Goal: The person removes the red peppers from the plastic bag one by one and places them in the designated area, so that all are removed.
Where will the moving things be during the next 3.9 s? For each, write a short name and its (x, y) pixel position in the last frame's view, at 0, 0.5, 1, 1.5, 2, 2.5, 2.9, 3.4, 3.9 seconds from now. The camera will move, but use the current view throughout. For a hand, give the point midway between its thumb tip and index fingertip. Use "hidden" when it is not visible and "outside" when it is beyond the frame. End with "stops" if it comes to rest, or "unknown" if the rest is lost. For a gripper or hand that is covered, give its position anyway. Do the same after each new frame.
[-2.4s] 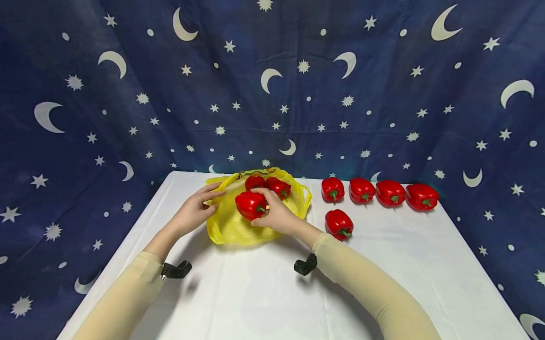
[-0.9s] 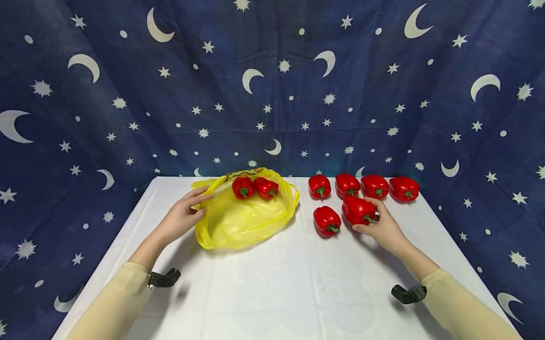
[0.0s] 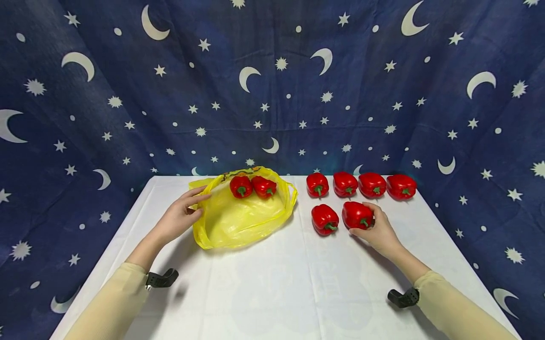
left hand: (207, 204) (208, 204) (208, 203) (208, 203) (209, 200) (209, 191) stops
right hand: (361, 217) (360, 219) (370, 212) (359, 196) (307, 195) (267, 195) (250, 190) (239, 189) (239, 187)

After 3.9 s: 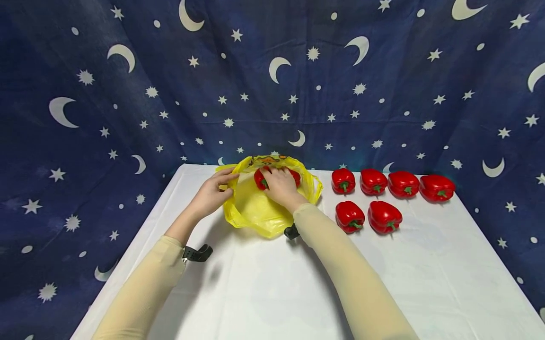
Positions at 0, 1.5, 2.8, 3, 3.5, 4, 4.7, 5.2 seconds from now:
red bell pepper: (262, 178) (256, 195) (260, 194) (269, 192) (322, 185) (367, 183) (417, 193) (424, 209)
right hand: (264, 180) (257, 194) (261, 195) (270, 193) (323, 186) (371, 183) (422, 193) (429, 210)

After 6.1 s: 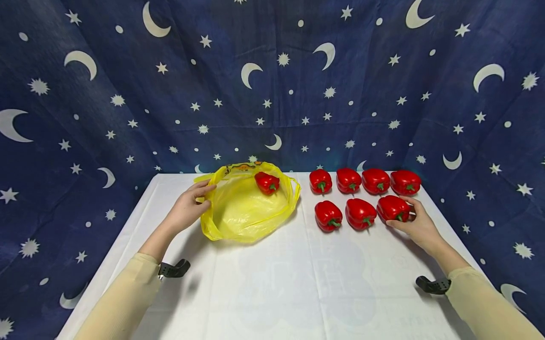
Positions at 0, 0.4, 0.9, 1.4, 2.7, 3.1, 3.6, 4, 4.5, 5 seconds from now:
red bell pepper: (267, 182) (267, 182) (267, 182) (267, 182) (267, 182) (267, 182) (266, 181) (263, 179) (254, 182) (252, 188)
right hand: (398, 209) (397, 210) (398, 211) (404, 207) (293, 189) (274, 185) (270, 182) (266, 185) (258, 184) (257, 188)

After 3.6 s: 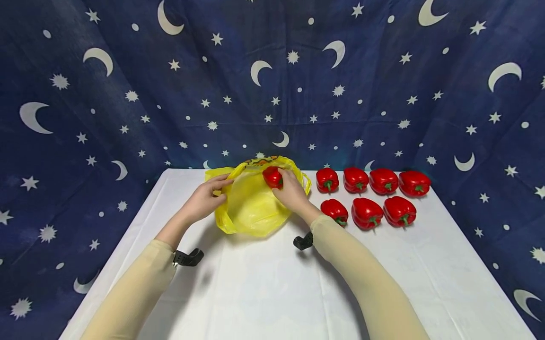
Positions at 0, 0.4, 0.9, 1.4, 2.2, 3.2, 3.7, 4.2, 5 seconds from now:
red bell pepper: (272, 178) (270, 176) (261, 179) (259, 185) (255, 202) (255, 202) (262, 196) (299, 184) (378, 180)
right hand: (277, 179) (273, 182) (265, 181) (263, 185) (259, 204) (257, 204) (266, 196) (305, 184) (386, 180)

